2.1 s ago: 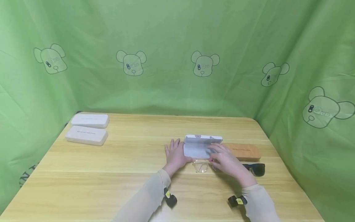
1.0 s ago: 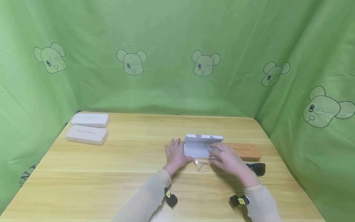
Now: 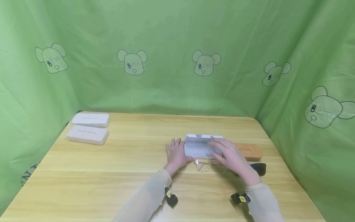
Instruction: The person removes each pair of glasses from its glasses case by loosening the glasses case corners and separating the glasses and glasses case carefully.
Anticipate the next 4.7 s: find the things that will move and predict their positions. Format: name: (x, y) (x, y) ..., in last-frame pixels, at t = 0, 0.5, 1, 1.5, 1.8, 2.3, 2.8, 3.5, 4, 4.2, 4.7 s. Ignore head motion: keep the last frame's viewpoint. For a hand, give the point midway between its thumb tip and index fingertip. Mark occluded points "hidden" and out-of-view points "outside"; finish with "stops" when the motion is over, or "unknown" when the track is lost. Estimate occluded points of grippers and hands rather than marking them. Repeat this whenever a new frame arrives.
right hand: (218, 148) (215, 141) (212, 135) (213, 134) (213, 133) (213, 134) (213, 135) (213, 138) (214, 141) (214, 142) (214, 145)

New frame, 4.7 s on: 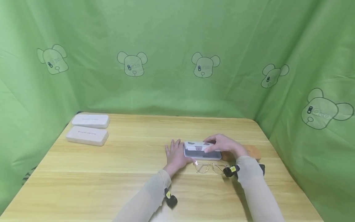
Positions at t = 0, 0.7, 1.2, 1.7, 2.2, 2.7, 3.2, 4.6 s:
left hand: (198, 150) (198, 151) (198, 151) (199, 151) (198, 151) (195, 150) (188, 141) (149, 124)
right hand: (213, 146) (211, 149) (212, 150) (212, 151) (212, 151) (211, 149) (211, 144) (196, 142)

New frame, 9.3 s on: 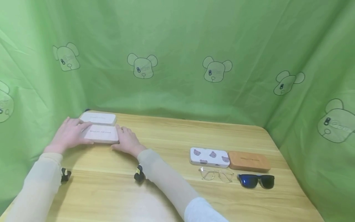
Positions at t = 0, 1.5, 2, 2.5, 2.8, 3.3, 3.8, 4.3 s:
pale pink glasses case: (100, 134) (118, 129) (128, 129) (141, 131) (147, 134) (154, 138) (159, 142) (165, 145)
left hand: (103, 133) (119, 128) (127, 128) (140, 130) (146, 132) (153, 136) (158, 140) (164, 143)
right hand: (124, 135) (141, 130) (151, 130) (164, 132) (169, 134) (176, 139) (180, 144) (186, 146)

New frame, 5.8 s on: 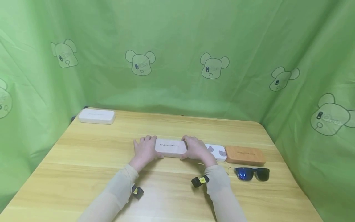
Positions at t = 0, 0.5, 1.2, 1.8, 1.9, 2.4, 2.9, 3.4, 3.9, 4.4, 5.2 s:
right hand: (189, 148) (189, 148) (181, 144) (179, 147) (179, 147) (179, 147) (180, 146) (180, 145) (181, 141) stops

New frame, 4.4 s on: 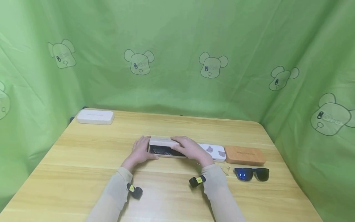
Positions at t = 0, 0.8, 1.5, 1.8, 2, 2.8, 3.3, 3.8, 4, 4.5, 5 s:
right hand: (180, 141) (180, 139) (181, 136) (180, 135) (180, 135) (183, 131) (183, 130) (179, 134) (177, 137) (176, 142) (177, 143)

